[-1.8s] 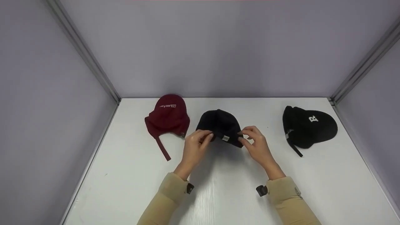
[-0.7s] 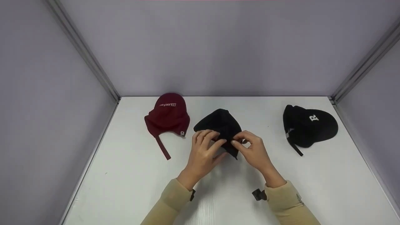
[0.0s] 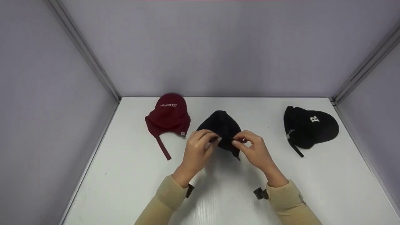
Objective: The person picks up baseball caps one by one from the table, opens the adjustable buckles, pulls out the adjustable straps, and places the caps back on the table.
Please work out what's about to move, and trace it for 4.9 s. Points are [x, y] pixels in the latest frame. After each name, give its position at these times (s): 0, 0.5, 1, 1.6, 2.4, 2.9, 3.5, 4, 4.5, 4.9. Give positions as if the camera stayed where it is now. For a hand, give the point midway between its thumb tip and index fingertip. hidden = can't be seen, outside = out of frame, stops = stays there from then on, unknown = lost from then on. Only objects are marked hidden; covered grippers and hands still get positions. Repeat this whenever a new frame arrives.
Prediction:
dark navy baseball cap: [221, 128] [223, 144] [224, 159] [225, 163] [226, 164] stops
left hand: [217, 137] [215, 132] [214, 133] [214, 133] [213, 129] [217, 129] [218, 130] [219, 130] [223, 140] [225, 143]
right hand: [232, 142] [232, 137] [233, 138] [235, 139] [239, 141] [240, 138] [230, 139] stops

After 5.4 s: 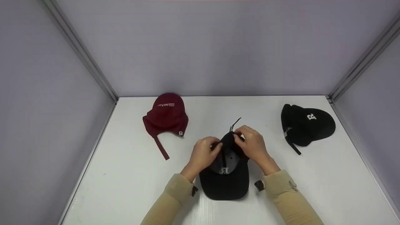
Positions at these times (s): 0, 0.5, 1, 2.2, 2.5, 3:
left hand: [220, 143] [222, 139] [218, 141] [208, 140] [203, 136] [201, 133]
right hand: [234, 134] [234, 133] [240, 130] [241, 129] [242, 131] [247, 140]

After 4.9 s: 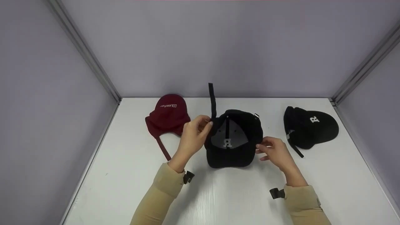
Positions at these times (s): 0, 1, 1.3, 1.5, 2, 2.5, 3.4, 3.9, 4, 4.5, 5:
dark navy baseball cap: [233, 139] [233, 118] [233, 121] [232, 126] [229, 135] [225, 135] [223, 134] [220, 132] [219, 131] [213, 124] [210, 120]
left hand: [211, 122] [210, 125] [211, 134] [210, 140] [209, 149] [209, 154] [209, 161] [210, 161] [209, 160] [204, 151] [201, 147]
right hand: [256, 146] [254, 128] [255, 130] [255, 132] [253, 133] [249, 133] [242, 144] [236, 149] [234, 148] [226, 142] [221, 137]

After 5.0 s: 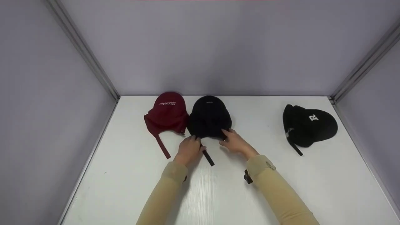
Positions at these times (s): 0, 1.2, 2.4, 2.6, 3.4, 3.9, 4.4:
left hand: [200, 145] [197, 139] [223, 145] [227, 146] [243, 147] [252, 148] [260, 148]
right hand: [220, 135] [219, 131] [259, 136] [267, 136] [293, 134] [298, 132] [297, 132]

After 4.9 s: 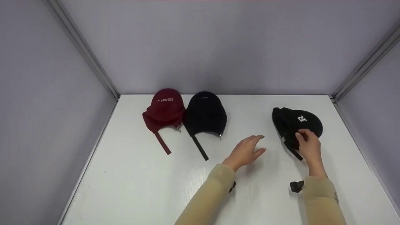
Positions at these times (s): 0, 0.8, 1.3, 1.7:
black baseball cap with white R logo: [296, 126] [277, 133] [273, 136] [267, 137]
left hand: [264, 143] [263, 131] [252, 130] [245, 127]
right hand: [298, 132] [292, 139] [288, 140] [284, 133]

